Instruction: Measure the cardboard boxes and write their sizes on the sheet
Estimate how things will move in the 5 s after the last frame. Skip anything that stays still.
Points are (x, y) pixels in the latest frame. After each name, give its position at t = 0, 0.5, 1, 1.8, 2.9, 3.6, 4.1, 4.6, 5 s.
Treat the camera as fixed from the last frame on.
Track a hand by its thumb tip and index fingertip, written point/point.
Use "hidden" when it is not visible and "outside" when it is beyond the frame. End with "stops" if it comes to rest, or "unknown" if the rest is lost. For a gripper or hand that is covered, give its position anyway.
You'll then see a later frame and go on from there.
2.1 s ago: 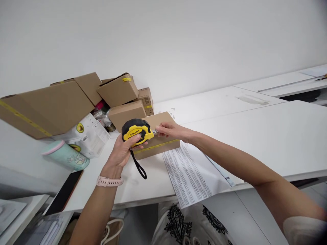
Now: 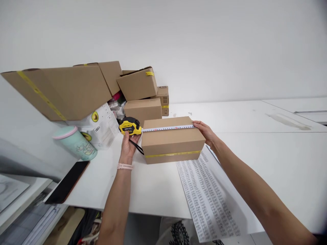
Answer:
yellow and black tape measure: (130, 127) (130, 127) (130, 126) (130, 121) (181, 183) (192, 185) (188, 198) (164, 189) (140, 159)
left hand: (127, 129)/(130, 126) (127, 132)/(132, 127) (126, 131)/(133, 127) (126, 125)/(129, 125) (183, 192)/(174, 164) (212, 193)/(187, 160) (207, 206)/(182, 169) (176, 216)/(149, 165) (144, 167)/(133, 149)
right hand: (193, 124)/(194, 123) (194, 124)/(194, 123) (195, 124)/(194, 122) (195, 123)/(196, 124) (168, 113)/(174, 116) (170, 116)/(173, 118) (169, 117)/(173, 119) (196, 96)/(189, 103) (203, 154)/(195, 143)

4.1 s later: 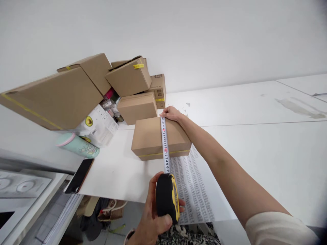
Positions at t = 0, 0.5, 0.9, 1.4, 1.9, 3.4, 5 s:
yellow and black tape measure: (167, 198) (140, 196) (129, 163) (119, 158) (163, 227) outside (95, 206)
cardboard box with yellow tape stripe: (161, 138) (161, 138) (161, 137) (165, 140) (158, 150) (154, 135) (154, 135)
left hand: (169, 215)/(162, 175) (143, 222)/(132, 174) (130, 173)/(123, 154) (119, 171)/(114, 142) outside/(153, 190) outside/(194, 233) (105, 233)/(96, 186)
right hand: (160, 116)/(164, 117) (183, 96)/(178, 101) (190, 153)/(184, 143) (197, 134)/(194, 132) (187, 136)/(187, 128) (158, 128)/(162, 129) (194, 138)/(188, 136)

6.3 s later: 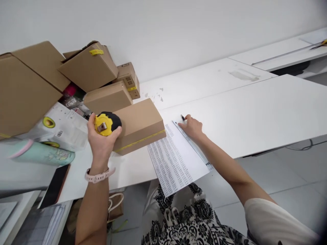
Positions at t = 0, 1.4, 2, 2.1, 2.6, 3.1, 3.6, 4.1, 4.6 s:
yellow and black tape measure: (107, 124) (118, 115) stops
pen with black cap: (184, 120) (187, 123) (188, 125) (187, 124) (185, 126) stops
left hand: (120, 128)/(95, 113) (172, 140)/(177, 137) (175, 145)/(176, 141) stops
right hand: (181, 122)/(185, 119) (175, 124)/(173, 121) (172, 130)/(175, 131) stops

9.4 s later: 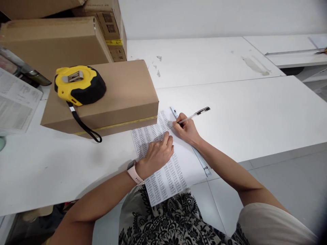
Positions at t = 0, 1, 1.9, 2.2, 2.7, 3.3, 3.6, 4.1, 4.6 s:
yellow and black tape measure: (80, 85) (80, 85) (80, 85) (81, 86) (76, 82) (101, 158) (95, 161) outside (18, 82)
left hand: (171, 145)/(171, 136) (171, 145)/(171, 137) (171, 143)/(173, 139) (106, 105)/(71, 80) (85, 93)/(37, 65) (15, 211)/(101, 162) outside/(76, 177) outside outside
right hand: (173, 124)/(178, 126) (173, 124)/(178, 126) (195, 112)/(186, 108) (196, 112)/(189, 103) (197, 110)/(191, 103) (123, 165)/(126, 166) (108, 164)/(129, 157) (145, 70)/(149, 77) (138, 67)/(141, 74)

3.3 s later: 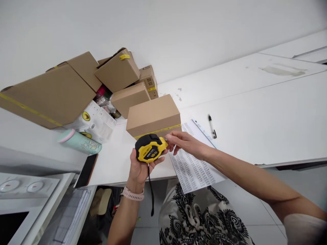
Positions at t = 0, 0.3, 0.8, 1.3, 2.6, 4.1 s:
yellow and black tape measure: (150, 148) (148, 148) (115, 117) (118, 115) (110, 124) (160, 152)
left hand: (134, 146)/(154, 141) (131, 148)/(147, 142) (99, 110)/(112, 110) (103, 111)/(116, 110) (96, 121)/(107, 120) (141, 148)/(152, 135)
right hand: (166, 135)/(166, 142) (159, 135)/(167, 138) (172, 98)/(174, 101) (168, 98)/(169, 100) (161, 103)/(161, 101) (139, 100)/(143, 102)

